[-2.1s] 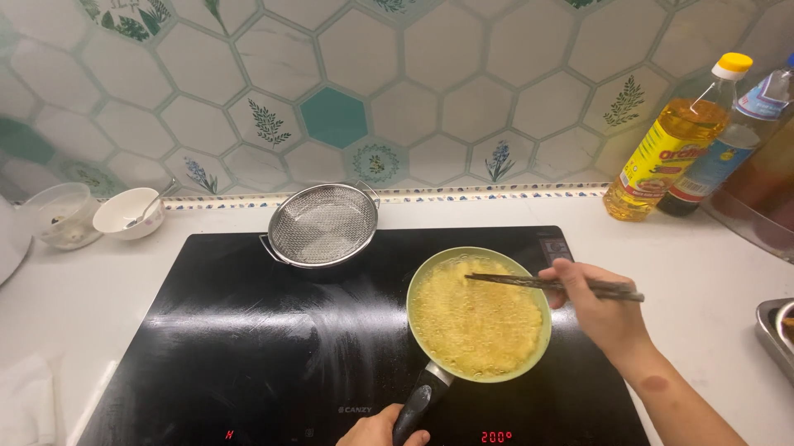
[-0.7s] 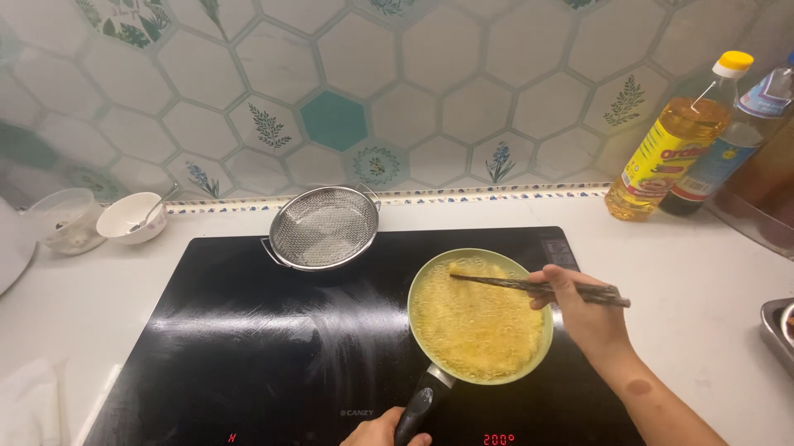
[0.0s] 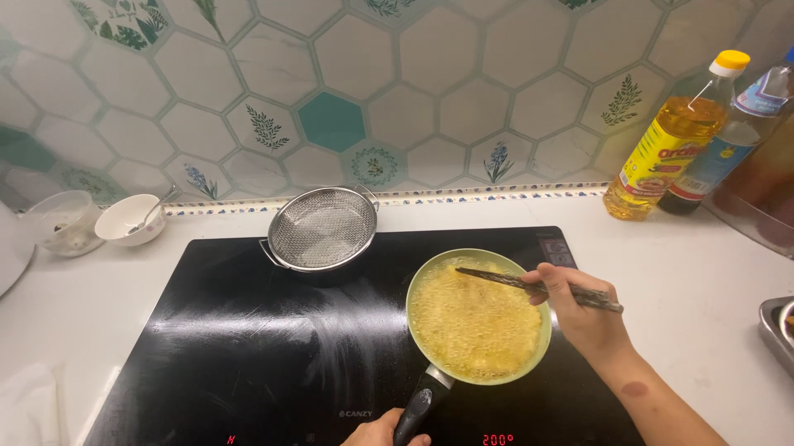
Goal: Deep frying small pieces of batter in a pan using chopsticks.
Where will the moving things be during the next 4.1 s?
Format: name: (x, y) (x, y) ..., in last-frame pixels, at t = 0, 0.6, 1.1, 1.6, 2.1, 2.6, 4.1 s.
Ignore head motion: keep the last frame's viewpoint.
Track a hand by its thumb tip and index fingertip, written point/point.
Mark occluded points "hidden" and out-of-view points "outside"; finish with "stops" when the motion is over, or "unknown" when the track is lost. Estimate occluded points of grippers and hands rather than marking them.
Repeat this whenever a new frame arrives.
pair of dark chopsticks: (540, 289) (552, 295) (558, 296) (539, 309) (528, 306) (524, 322) (623, 292)
right hand: (544, 274)/(530, 278) (544, 279)/(537, 285) (551, 285)/(544, 289) (527, 307)/(522, 301) (518, 303)/(513, 297) (511, 317)/(504, 308) (614, 261)/(602, 275)

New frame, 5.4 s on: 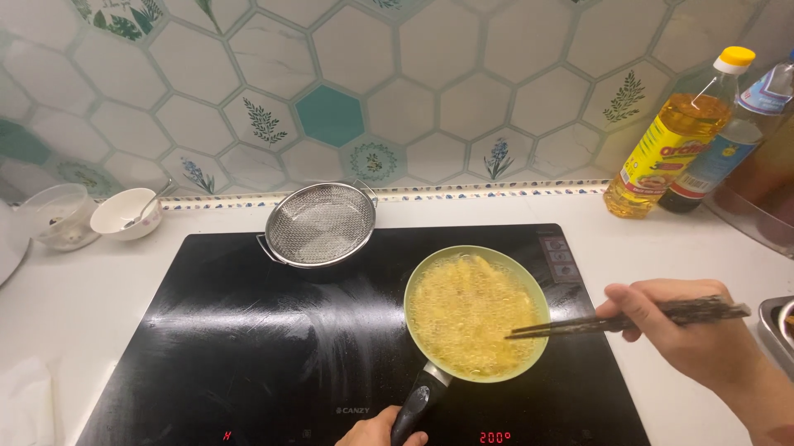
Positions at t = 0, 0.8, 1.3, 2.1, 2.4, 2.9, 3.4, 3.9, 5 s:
pair of dark chopsticks: (624, 322) (584, 357) (582, 345) (556, 349) (574, 332) (566, 344) (542, 399) (555, 375) (535, 376)
right hand: (613, 293)/(609, 310) (554, 366)/(552, 352) (564, 346)/(560, 345) (542, 326)/(538, 338) (579, 299)/(566, 321) (592, 305)/(566, 335) (526, 419)/(539, 406) (543, 382)/(544, 375) (513, 391)/(515, 372)

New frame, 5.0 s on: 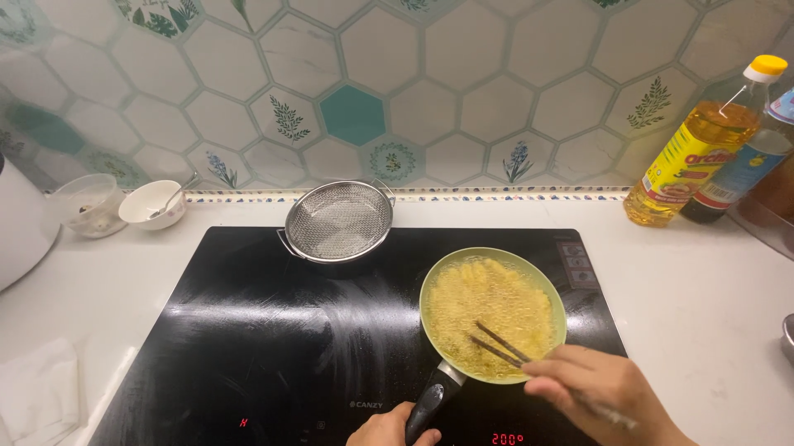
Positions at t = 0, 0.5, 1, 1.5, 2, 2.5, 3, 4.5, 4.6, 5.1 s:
pair of dark chopsticks: (551, 375) (589, 333) (567, 353) (570, 367) (558, 365) (510, 362) (551, 335) (552, 318) (559, 307) (567, 285)
right hand: (528, 389)/(530, 370) (626, 306)/(584, 326) (574, 341)/(554, 342) (561, 366)/(554, 356) (548, 363)/(537, 355) (495, 370)/(492, 347) (566, 314)/(541, 324) (554, 299)/(540, 304) (561, 291)/(544, 295) (566, 269)/(553, 273)

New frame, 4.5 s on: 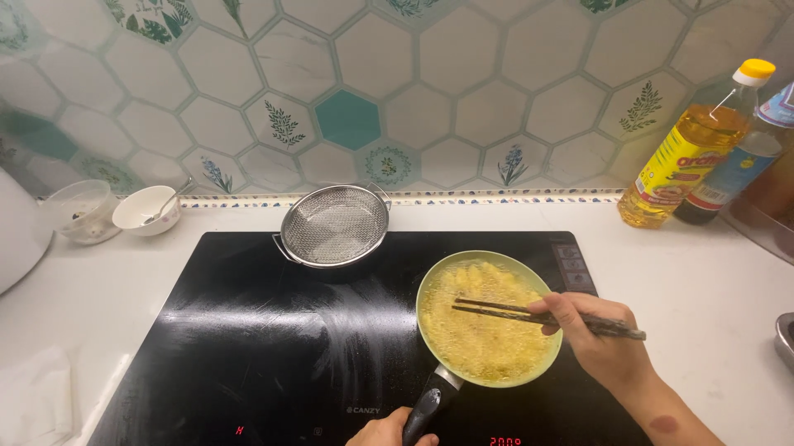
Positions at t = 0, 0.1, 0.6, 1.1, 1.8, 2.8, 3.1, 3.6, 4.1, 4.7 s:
pair of dark chopsticks: (548, 318) (555, 307) (562, 285) (595, 298) (577, 320) (606, 291) (616, 294) (596, 293) (585, 291) (599, 285)
right hand: (550, 299)/(536, 305) (556, 291)/(540, 295) (562, 270)/(548, 273) (589, 274)/(576, 281) (564, 314)/(560, 308) (638, 259)/(599, 282) (649, 264)/(611, 283) (585, 286)/(579, 281) (571, 294)/(565, 284) (596, 268)/(586, 277)

